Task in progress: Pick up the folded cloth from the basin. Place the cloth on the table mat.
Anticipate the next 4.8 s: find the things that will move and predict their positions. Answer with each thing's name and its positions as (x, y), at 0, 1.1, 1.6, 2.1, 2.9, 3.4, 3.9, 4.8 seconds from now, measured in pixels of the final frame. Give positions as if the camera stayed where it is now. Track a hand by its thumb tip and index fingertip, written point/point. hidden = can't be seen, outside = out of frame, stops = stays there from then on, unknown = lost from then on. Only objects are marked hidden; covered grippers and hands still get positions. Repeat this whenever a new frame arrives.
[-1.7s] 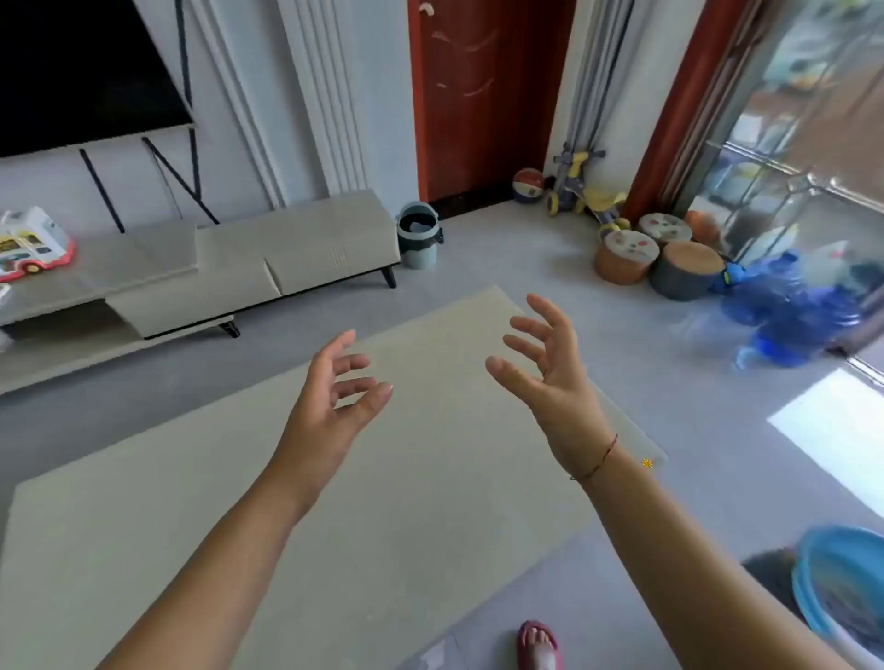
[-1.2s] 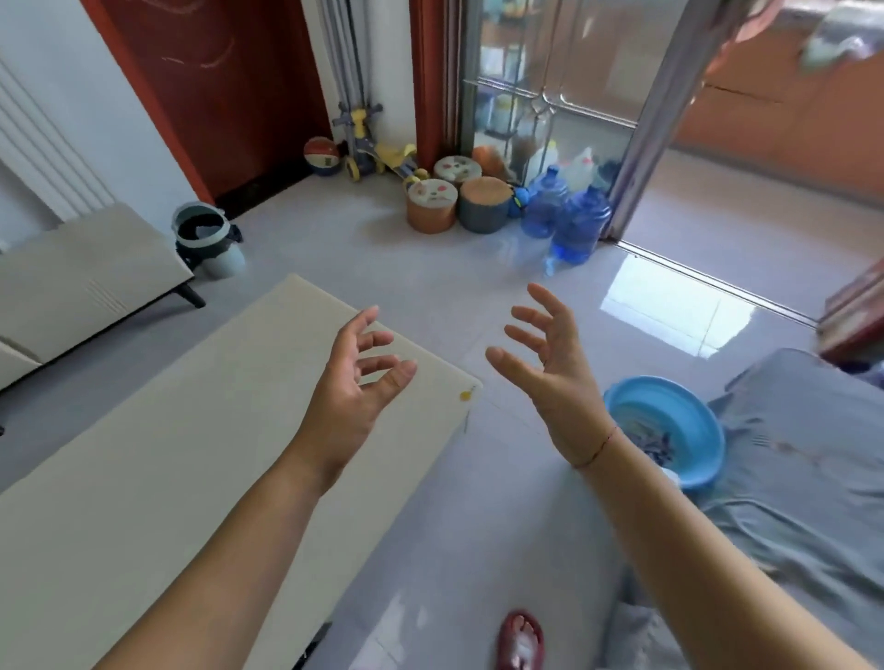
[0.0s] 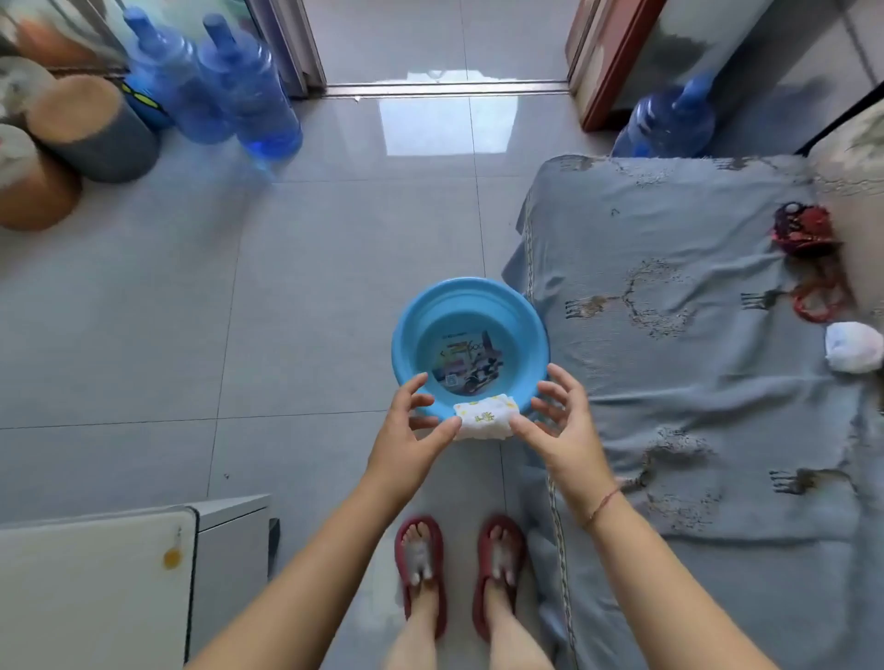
folded white cloth with yellow animal print: (485, 417) (488, 421) (479, 394) (319, 340) hidden hidden hidden hidden
left hand: (455, 417)/(429, 374) (471, 419)/(470, 433) (453, 387)/(459, 394) (270, 359)/(281, 341) unknown
right hand: (509, 422)/(541, 369) (501, 413)/(509, 434) (500, 390)/(497, 387) (362, 329)/(340, 311) unknown

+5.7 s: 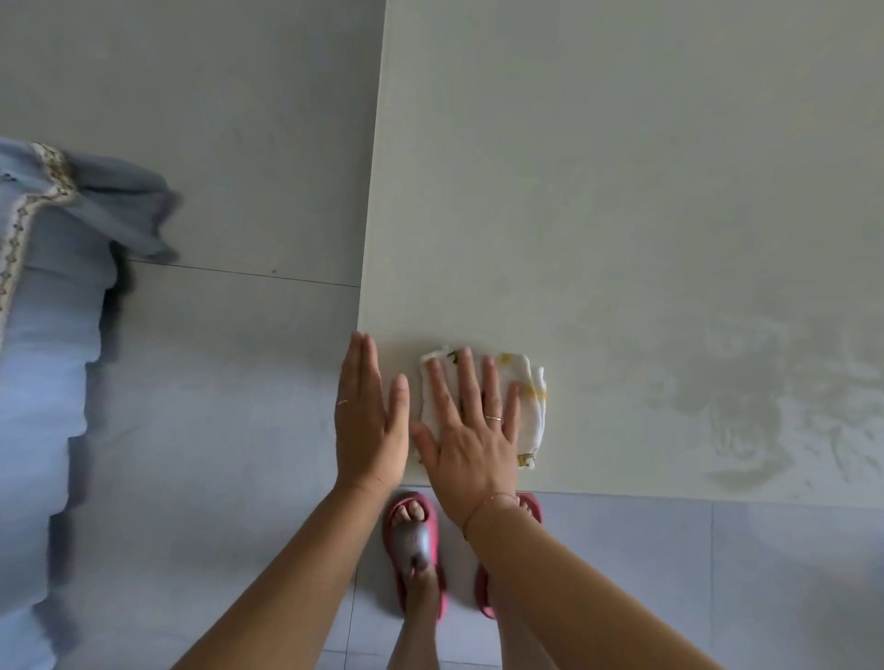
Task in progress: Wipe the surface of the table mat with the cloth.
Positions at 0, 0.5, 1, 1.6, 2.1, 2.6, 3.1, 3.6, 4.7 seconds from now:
folded white cloth with yellow animal print: (483, 406) (536, 376) (486, 347) (436, 314) (483, 227) (535, 192) (465, 177) (425, 156) (539, 75)
left hand: (402, 372)/(368, 331) (380, 370)/(353, 333) (379, 366)/(351, 337) (409, 380)/(355, 343) (419, 378)/(354, 351) (399, 317)/(344, 289) (399, 229)/(354, 205) (408, 232)/(376, 202) (422, 229)/(376, 206)
right hand: (418, 411)/(439, 352) (484, 370)/(512, 321) (433, 347)/(448, 293) (402, 339)/(383, 290) (438, 243)/(439, 192) (484, 192)/(504, 142) (415, 190)/(418, 135) (389, 187)/(370, 140) (491, 79)/(516, 33)

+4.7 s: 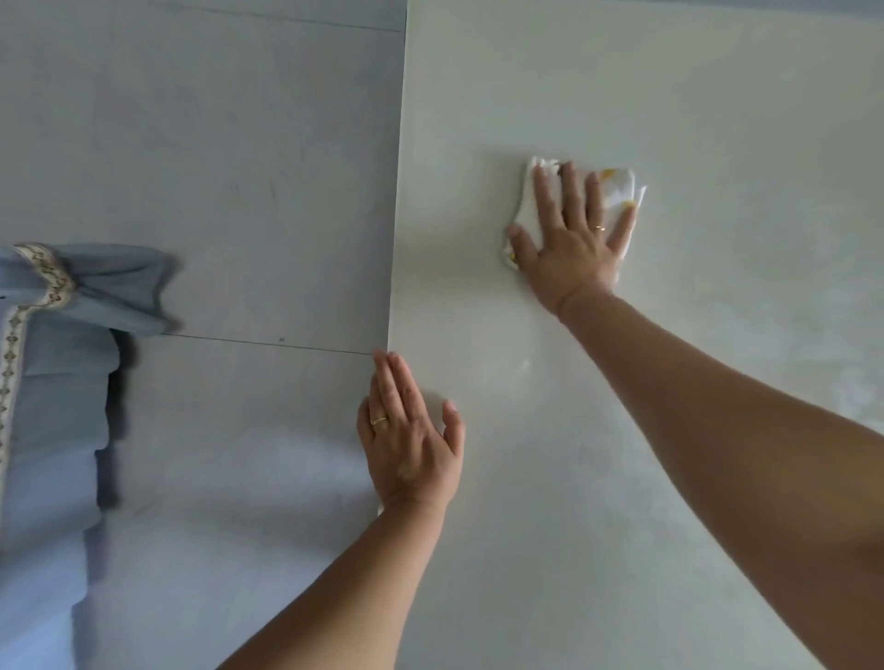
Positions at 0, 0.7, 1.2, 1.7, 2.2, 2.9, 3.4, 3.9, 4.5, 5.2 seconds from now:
folded white cloth with yellow animal print: (576, 217) (451, 202) (486, 132) (522, 48) (517, 21) (578, 57) (619, 120) (644, 158) (638, 230) (552, 371)
left hand: (445, 401)/(392, 362) (445, 269)/(381, 239) (453, 276)/(423, 231) (455, 277)/(433, 229) (453, 278)/(431, 232) (453, 279)/(431, 231) (451, 278)/(432, 230) stops
right hand: (520, 221)/(550, 165) (408, 240)/(391, 184) (445, 161)/(436, 104) (470, 63)/(484, 6) (454, 24)/outside (533, 85)/(542, 24) (563, 142)/(578, 83) (588, 183)/(604, 126) (576, 242)/(608, 187) (512, 411)/(510, 345)

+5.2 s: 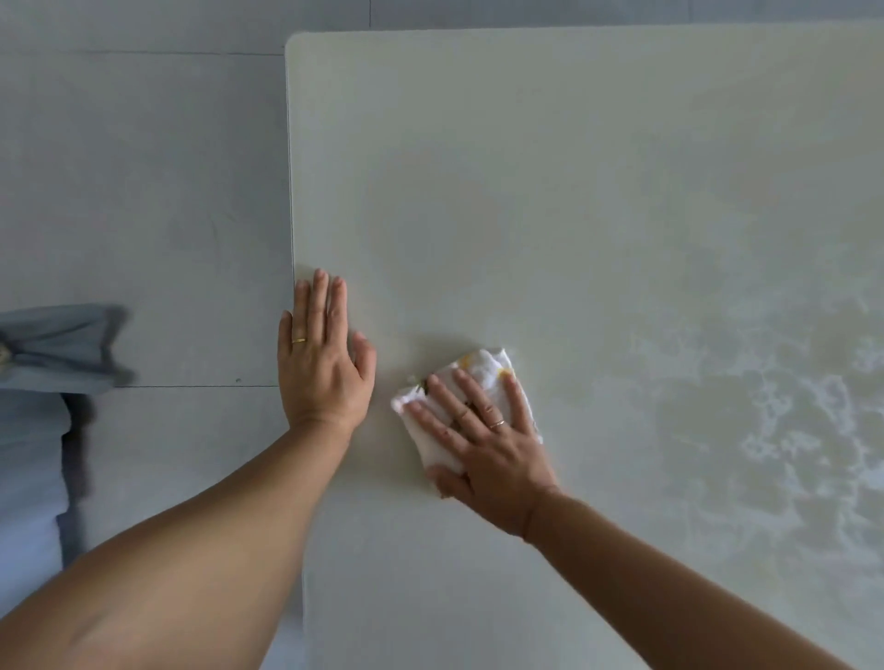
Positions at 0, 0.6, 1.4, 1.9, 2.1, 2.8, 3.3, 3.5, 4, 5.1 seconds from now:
folded white cloth with yellow animal print: (467, 417) (550, 419) (549, 510) (631, 524) (590, 560) (642, 657) outside outside outside (718, 475)
left hand: (350, 333)/(332, 283) (352, 332)/(334, 281) (446, 553)/(414, 500) (443, 554)/(415, 498) (445, 556)/(417, 500) outside/(437, 617) outside/(437, 618) outside/(436, 618) (554, 639)/(528, 575) (576, 568)/(544, 514)
right hand: (431, 461)/(420, 396) (496, 446)/(508, 383) (513, 551)/(506, 489) (575, 548)/(581, 485) (529, 577)/(551, 514) (579, 668)/(596, 609) outside/(711, 623) outside/(593, 641) outside/(636, 624) (661, 507)/(665, 449)

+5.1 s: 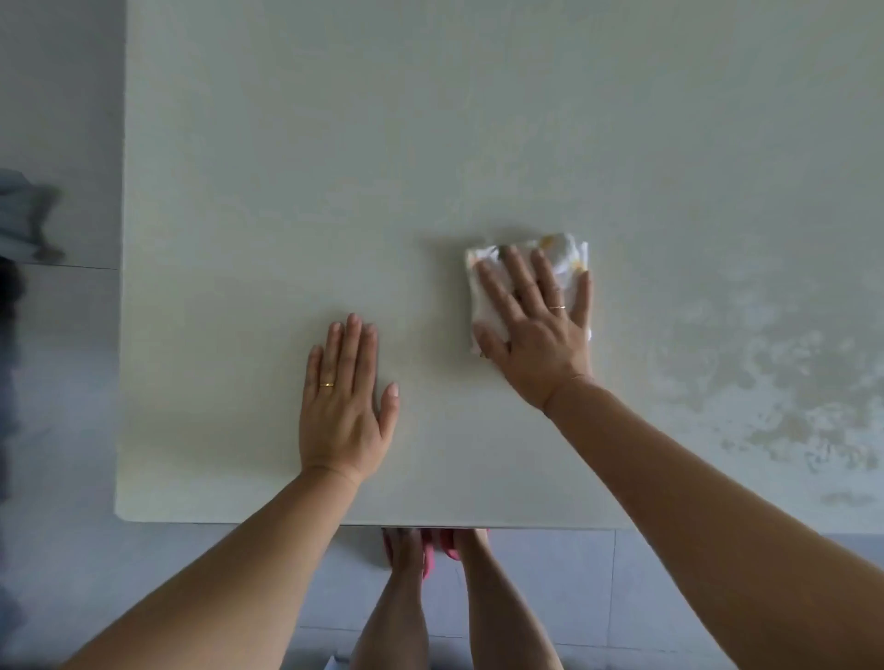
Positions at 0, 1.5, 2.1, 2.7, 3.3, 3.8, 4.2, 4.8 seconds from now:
folded white cloth with yellow animal print: (529, 293) (510, 197) (471, 150) (513, 62) (507, 23) outside outside outside
left hand: (387, 377)/(362, 325) (398, 255)/(377, 201) (412, 207)/(380, 160) (411, 212)/(381, 164) (409, 218)/(380, 169) (463, 111)/(422, 66) (458, 118)/(420, 66) (458, 119)/(420, 65)
right hand: (476, 325)/(482, 265) (449, 214)/(475, 156) (424, 187)/(421, 130) (468, 94)/(471, 29) (446, 39)/outside (434, 13)/outside outside outside

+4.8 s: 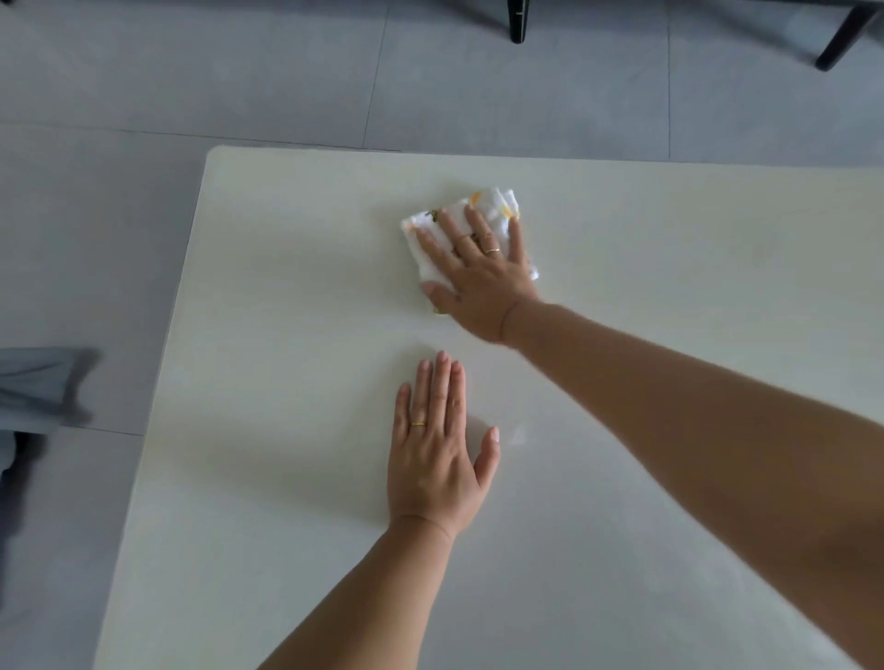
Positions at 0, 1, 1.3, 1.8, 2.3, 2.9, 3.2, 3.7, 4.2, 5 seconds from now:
folded white cloth with yellow animal print: (468, 249) (579, 186) (549, 222) (592, 259) (679, 322) (643, 427) (729, 428) (700, 505) (667, 613) outside
left hand: (487, 426)/(449, 366) (484, 428)/(449, 366) (483, 428)/(448, 366) (484, 428)/(447, 366) (487, 433)/(440, 377) (553, 516)/(516, 451) (554, 515)/(516, 449) (552, 517)/(517, 450) (570, 667)/(531, 583) outside/(524, 644)
right hand: (428, 278)/(421, 224) (532, 209)/(546, 156) (501, 254)/(509, 198) (557, 291)/(561, 232) (623, 345)/(640, 285) (580, 453)/(600, 388) (659, 444)/(693, 384) (628, 525)/(657, 459) (607, 642)/(621, 565) outside/(625, 667)

